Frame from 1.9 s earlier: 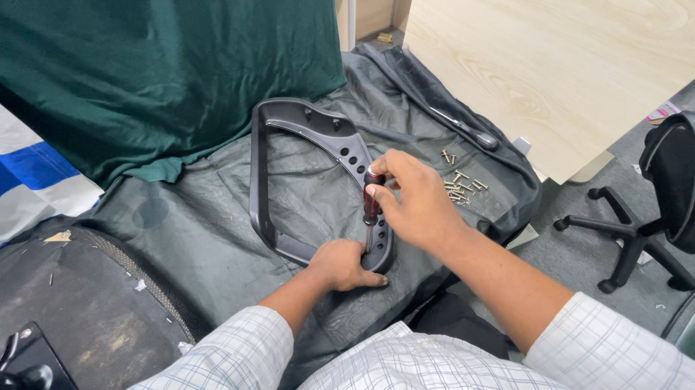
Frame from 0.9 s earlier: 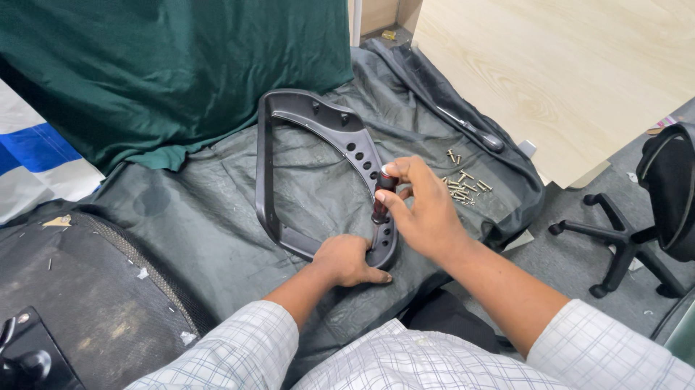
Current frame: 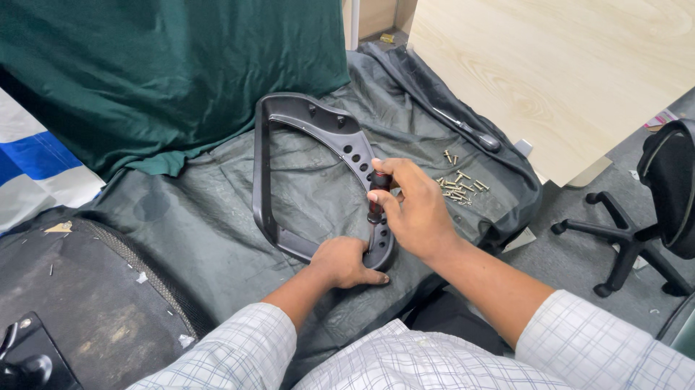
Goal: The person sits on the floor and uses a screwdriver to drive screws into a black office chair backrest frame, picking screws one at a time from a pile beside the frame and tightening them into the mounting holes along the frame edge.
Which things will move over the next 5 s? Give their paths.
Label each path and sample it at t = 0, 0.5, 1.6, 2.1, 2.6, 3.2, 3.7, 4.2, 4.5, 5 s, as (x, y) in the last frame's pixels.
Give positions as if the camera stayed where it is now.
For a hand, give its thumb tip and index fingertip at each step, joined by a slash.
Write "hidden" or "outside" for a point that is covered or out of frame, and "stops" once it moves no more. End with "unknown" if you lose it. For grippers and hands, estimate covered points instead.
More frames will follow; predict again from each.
black plastic chair frame with holes: (340, 152) (340, 152) (340, 156) (338, 155) (329, 162) (265, 164) (265, 167) (269, 161) stops
red and black handled screwdriver: (376, 208) (372, 210) (424, 262) (421, 304) (424, 302) (412, 228) (445, 254) (478, 258) (486, 250) (494, 252)
left hand: (384, 283)/(361, 263) (384, 284)/(362, 262) (387, 283)/(357, 263) (335, 298)/(323, 256) (371, 297)/(341, 266) (378, 241)/(346, 237) (375, 206)/(350, 200) (436, 195)/(437, 185) (456, 200)/(460, 192) (448, 207)/(454, 201)
right hand: (374, 192)/(377, 165) (376, 196)/(374, 170) (417, 204)/(418, 202) (381, 237)/(387, 257) (403, 238)/(395, 246) (376, 179)/(374, 187) (432, 197)/(430, 199) (470, 204)/(464, 202) (479, 200)/(475, 198) (481, 204)/(480, 203)

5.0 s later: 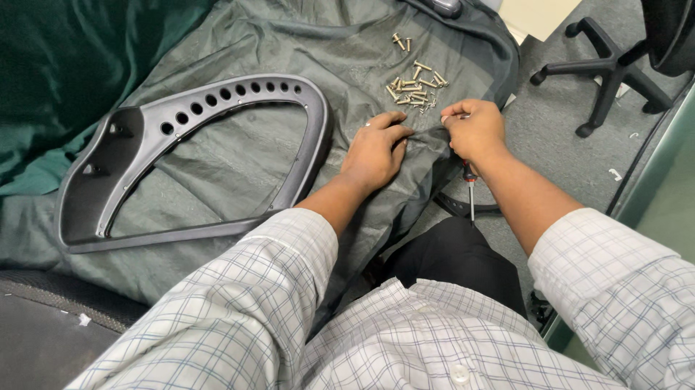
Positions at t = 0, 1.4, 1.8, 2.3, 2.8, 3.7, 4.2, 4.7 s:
black plastic chair frame with holes: (174, 135) (174, 135) (169, 141) (168, 139) (167, 137) (167, 142) (168, 147) (163, 148)
red and black handled screwdriver: (470, 175) hidden (473, 200) (414, 196) (399, 215) (390, 218) (371, 203) (341, 190)
small silver screw: hidden hidden (407, 116) (360, 137) (347, 166) (338, 173) (309, 172) (272, 178)
left hand: (404, 142)/(411, 131) (273, 187)/(252, 158) (273, 213)/(257, 210) (277, 225)/(262, 214) (282, 239)/(263, 214) (274, 235)/(270, 219) (276, 235)/(265, 218) (280, 229)/(263, 208)
right hand: (445, 119)/(444, 117) (415, 121)/(415, 116) (418, 122)/(417, 117) (365, 139)/(359, 136) (351, 164)/(345, 160) (342, 172)/(339, 164) (314, 169)/(306, 168) (274, 178)/(268, 175)

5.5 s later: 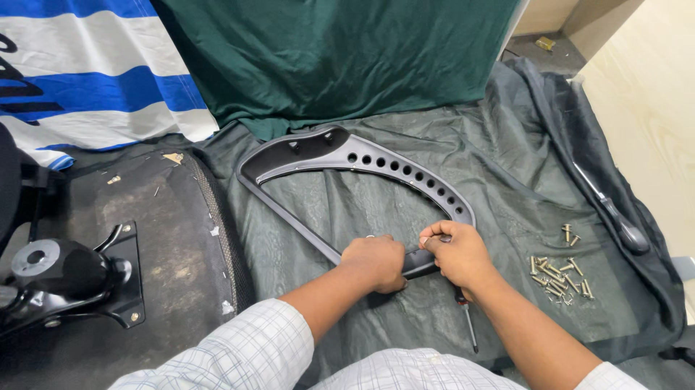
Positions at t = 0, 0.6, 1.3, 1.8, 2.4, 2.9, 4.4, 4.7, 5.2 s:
small silver screw: (422, 244) (427, 239) (445, 236) (414, 241) stops
left hand: (400, 288)/(391, 261) (396, 282)/(394, 257) (411, 253)/(413, 249) (415, 248)/(411, 244) (415, 247)/(415, 243) (420, 249)/(413, 246) (422, 247)/(412, 246) (420, 247)/(412, 245) (415, 246)/(418, 245)
right hand: (423, 243)/(421, 241) (429, 238)/(427, 238) (445, 232)/(445, 233) (422, 238)/(419, 239) (424, 240)/(423, 240) (423, 237)/(423, 241) (434, 241)/(427, 240) (427, 242)/(426, 239) (425, 238)/(426, 238)

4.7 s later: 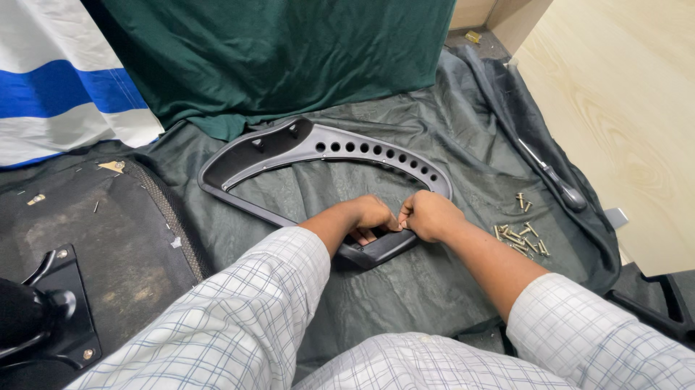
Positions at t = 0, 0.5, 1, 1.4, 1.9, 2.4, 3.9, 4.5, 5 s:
red and black handled screwdriver: hidden hidden hidden (450, 220) (434, 190) (441, 187) (420, 199) (400, 189) (419, 204)
left hand: (400, 230)/(392, 230) (395, 230)/(397, 229) (400, 229)/(397, 231) (403, 226)/(399, 229) (404, 226)/(396, 231) (400, 226)/(395, 230) (394, 226)/(394, 227) (402, 241)/(393, 234) (400, 252)/(385, 235)
right hand: (407, 225)/(405, 222) (404, 221)/(405, 221) (402, 220)/(400, 219) (446, 189)/(450, 162) (439, 173)/(458, 141) (441, 180)/(448, 154) (421, 196)/(422, 167) (396, 189)/(396, 167) (413, 188)/(414, 172)

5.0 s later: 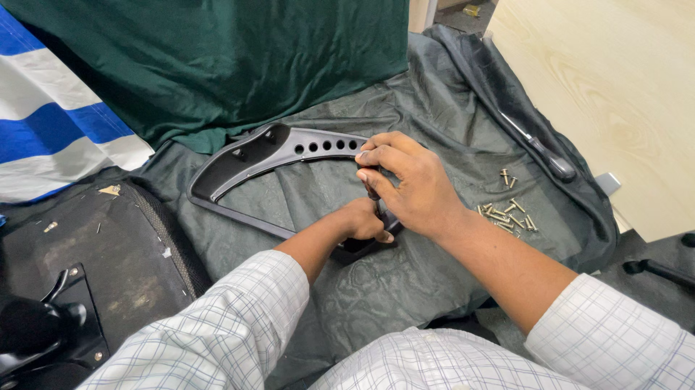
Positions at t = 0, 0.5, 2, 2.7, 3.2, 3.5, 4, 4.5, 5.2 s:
black plastic chair frame with holes: (300, 156) (317, 153) (298, 165) (304, 161) stops
red and black handled screwdriver: (371, 190) (380, 174) (367, 191) (370, 194) (370, 193) (367, 194) (364, 190) (359, 192) (358, 195)
left hand: (390, 240)/(378, 225) (397, 245)/(391, 218) (402, 249)/(386, 222) (393, 254)/(376, 228) (396, 253)/(378, 229) (396, 249)/(377, 224) (395, 249)/(379, 229) (395, 250)/(381, 234) (398, 249)/(380, 225)
right hand: (364, 175)/(363, 159) (380, 170)/(364, 156) (357, 174)/(352, 162) (366, 175)/(357, 158) (368, 172)/(356, 162) (358, 177)/(356, 166) (363, 170)/(350, 160) (354, 178)/(344, 162) (347, 176)/(328, 164)

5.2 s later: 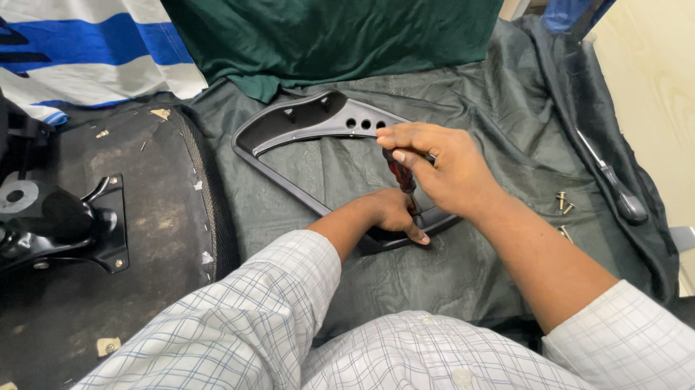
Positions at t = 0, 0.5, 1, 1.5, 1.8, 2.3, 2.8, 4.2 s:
red and black handled screwdriver: (405, 178) (400, 173) (407, 176) (419, 178) (425, 176) (422, 175) (417, 182) (408, 182)
left hand: (424, 243)/(409, 214) (423, 245)/(412, 217) (424, 244)/(413, 214) (423, 243)/(410, 221) (421, 232)/(410, 223) (411, 221)/(408, 217) stops
right hand: (398, 155)/(383, 138) (392, 151)/(383, 143) (397, 156)/(399, 139) (410, 157)/(418, 136) (430, 158)/(424, 144) (429, 159)/(418, 142) (416, 168)/(406, 152) (408, 165)/(390, 140)

